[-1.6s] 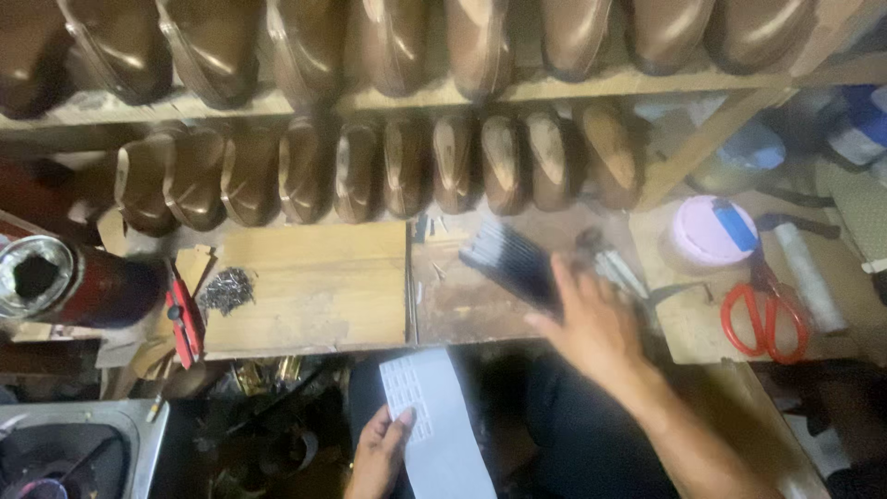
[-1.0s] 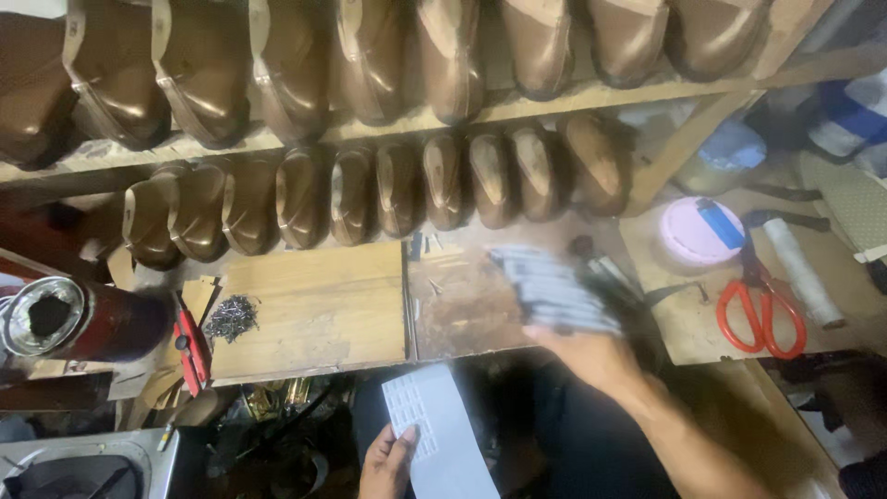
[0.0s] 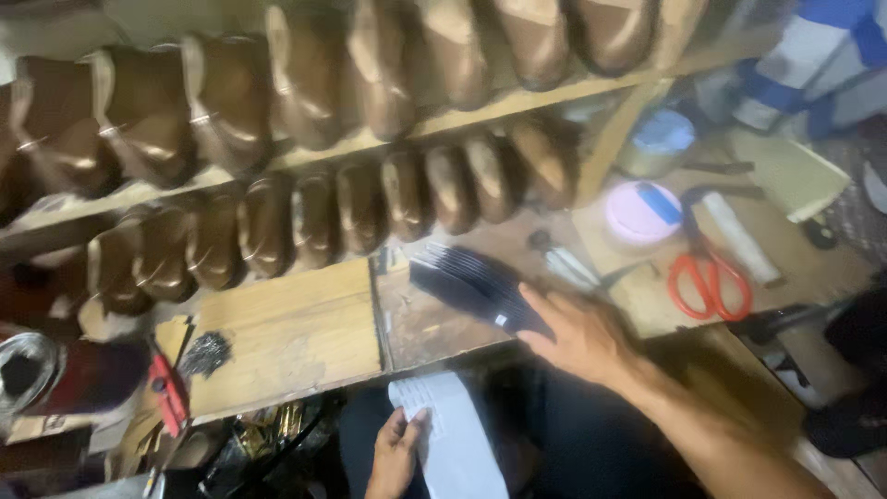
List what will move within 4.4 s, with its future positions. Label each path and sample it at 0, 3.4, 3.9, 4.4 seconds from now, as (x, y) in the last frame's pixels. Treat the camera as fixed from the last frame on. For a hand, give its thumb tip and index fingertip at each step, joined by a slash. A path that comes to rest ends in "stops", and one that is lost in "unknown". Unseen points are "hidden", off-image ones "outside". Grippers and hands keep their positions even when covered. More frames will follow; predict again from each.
stack of black insoles: (482, 291) outside stops
right hand: (527, 340)/(526, 286) outside outside outside

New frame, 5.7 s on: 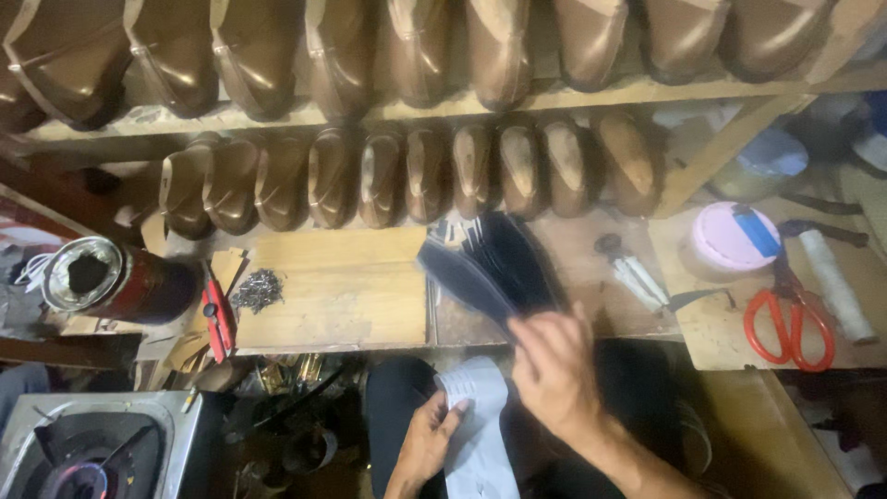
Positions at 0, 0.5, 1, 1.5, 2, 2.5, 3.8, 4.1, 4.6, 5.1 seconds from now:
white sticker sheet: (477, 423) (490, 424) (488, 423) (505, 451) (508, 434) (502, 436) (502, 445) (510, 452) (477, 440) (478, 444)
left hand: (463, 406)/(470, 400) (468, 442)/(478, 413) (461, 417)/(472, 440) (494, 428)/(496, 456) (503, 434)/(499, 466) (501, 430)/(493, 461) (497, 422)/(500, 457) (481, 419)/(486, 457) (452, 417)/(458, 447) (458, 416)/(460, 447)
right hand: (518, 351)/(515, 319) (532, 411)/(541, 362) (528, 453)/(525, 411) (516, 445)/(515, 420) (533, 437)/(527, 425) (527, 443)/(524, 409) (524, 447)/(505, 424) (541, 424)/(536, 389) (552, 298)/(568, 250) (536, 301)/(541, 261)

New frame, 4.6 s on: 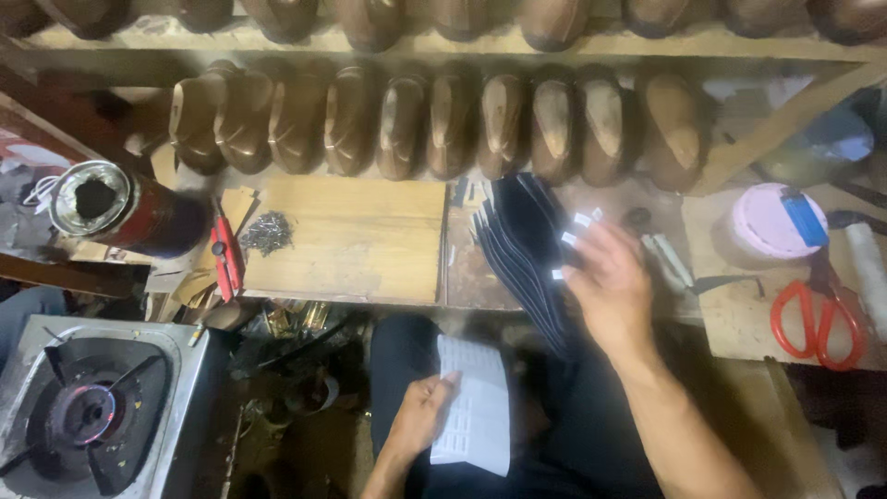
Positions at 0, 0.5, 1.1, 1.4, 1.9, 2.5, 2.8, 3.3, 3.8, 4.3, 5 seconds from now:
black insole: (538, 247) (539, 250) (529, 257) (528, 248) (607, 255) (601, 249) (601, 249) (601, 249) hidden hidden hidden
black insole: hidden hidden hidden hidden (530, 254) (530, 254) (530, 254) (530, 254) (579, 239) (601, 242) (601, 242)
right hand: (568, 271)/(592, 223) (551, 272)/(562, 231) (548, 281)/(551, 240) (518, 312)/(530, 261) (600, 291)/(628, 248) (557, 276)/(562, 242) (546, 274)/(545, 240) (552, 268)/(554, 238) (574, 286)/(594, 248) (554, 273)/(562, 243) (550, 267)/(560, 233)

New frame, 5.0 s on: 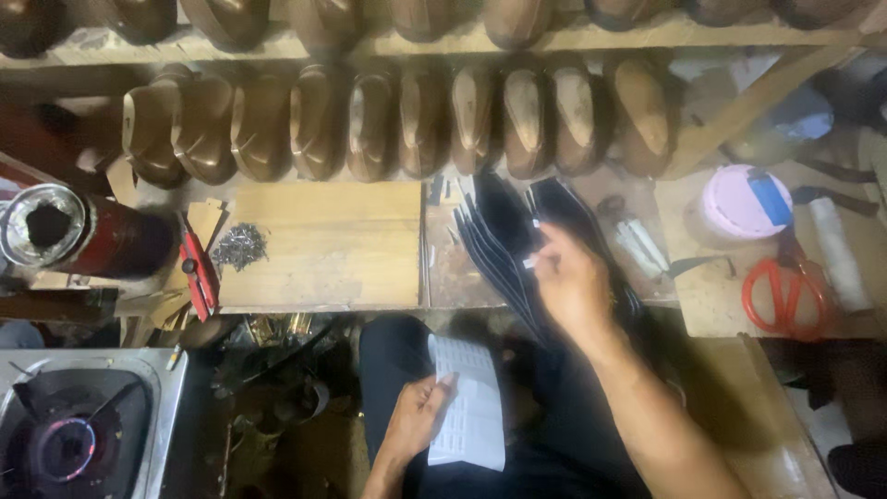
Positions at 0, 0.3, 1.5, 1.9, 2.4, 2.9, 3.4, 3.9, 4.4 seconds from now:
white sticker sheet: (467, 402) (464, 402) (490, 396) (489, 393) (483, 395) (476, 393) (486, 398) (481, 404) (501, 383)
black insole: (513, 243) (508, 237) (578, 237) (578, 237) (578, 237) (578, 237) hidden hidden hidden
black insole: hidden hidden (510, 254) (510, 254) (510, 254) (527, 245) (568, 250) (589, 242) (599, 245)
left hand: (449, 379)/(452, 402) (447, 379)/(446, 402) (469, 381)/(477, 395) (468, 379)/(475, 396) (461, 377)/(474, 388) (455, 374)/(471, 378) (451, 375)/(467, 384) (446, 378)/(465, 385) (469, 377)/(488, 392)
right hand: (531, 258)/(539, 224) (509, 287)/(518, 254) (532, 278)/(530, 269) (533, 277)/(533, 269) (537, 271)/(543, 249) (542, 290)/(551, 264) (569, 333)/(580, 309) (584, 291)/(599, 265) (536, 376)/(537, 340)

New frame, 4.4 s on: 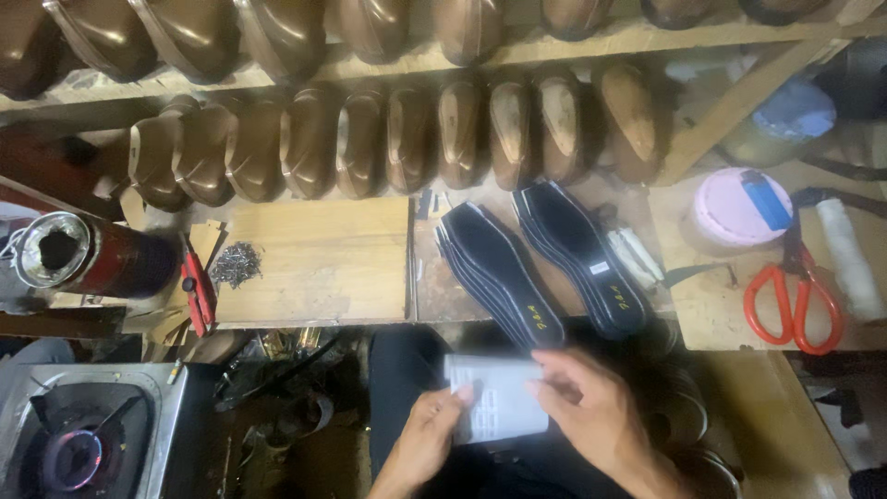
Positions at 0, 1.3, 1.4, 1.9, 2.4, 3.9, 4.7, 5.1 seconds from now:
white sticker sheet: (496, 398) (478, 397) (478, 397) (505, 406) (492, 404) (435, 313) (428, 325) (431, 320)
left hand: (464, 392)/(485, 407) (478, 382)/(481, 401) (478, 383)/(482, 402) (475, 389)/(489, 402) (478, 384)/(484, 405) (410, 257)/(410, 281) (407, 269)/(407, 291) (410, 267)/(411, 288)
right hand: (531, 391)/(532, 353) (501, 413)/(501, 406) (501, 415)/(499, 405) (527, 397)/(528, 379) (509, 405)/(493, 380) (520, 293)/(523, 255) (549, 288)/(555, 256) (525, 290)/(527, 257)

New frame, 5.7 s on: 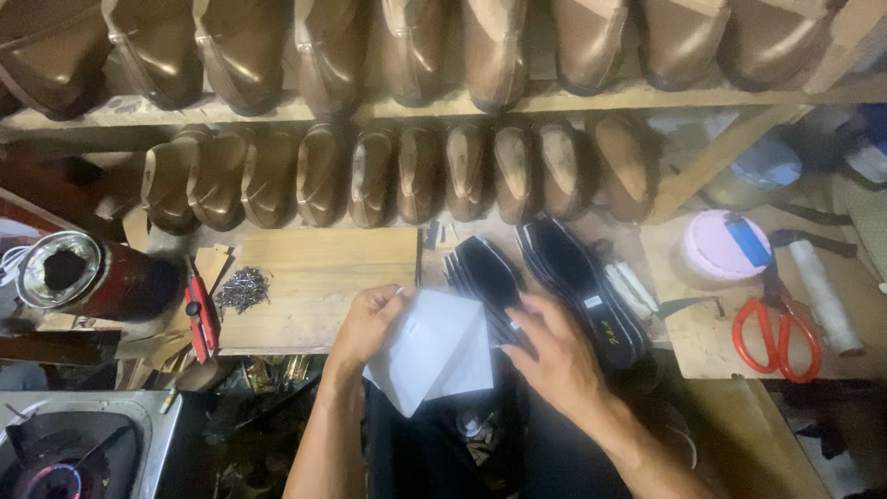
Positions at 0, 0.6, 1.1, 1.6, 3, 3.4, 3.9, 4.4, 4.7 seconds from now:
white sticker sheet: (432, 348) (433, 346) (434, 347) (435, 346) (437, 345) (437, 345) (435, 343) (456, 353) (496, 377)
left hand: (410, 294)/(413, 314) (408, 294)/(413, 312) (411, 293)/(416, 310) (411, 292)/(415, 311) (408, 291)/(415, 310) (408, 292)/(415, 309) (406, 290)/(414, 308) (429, 325)/(443, 325) (468, 404)/(478, 409)
right hand: (509, 348)/(514, 313) (558, 321)/(561, 290) (532, 322)/(527, 296) (533, 306)/(532, 278) (527, 354)/(519, 336) (518, 354)/(520, 319) (517, 360)/(520, 333) (550, 356)/(561, 331) (524, 374)/(524, 333)

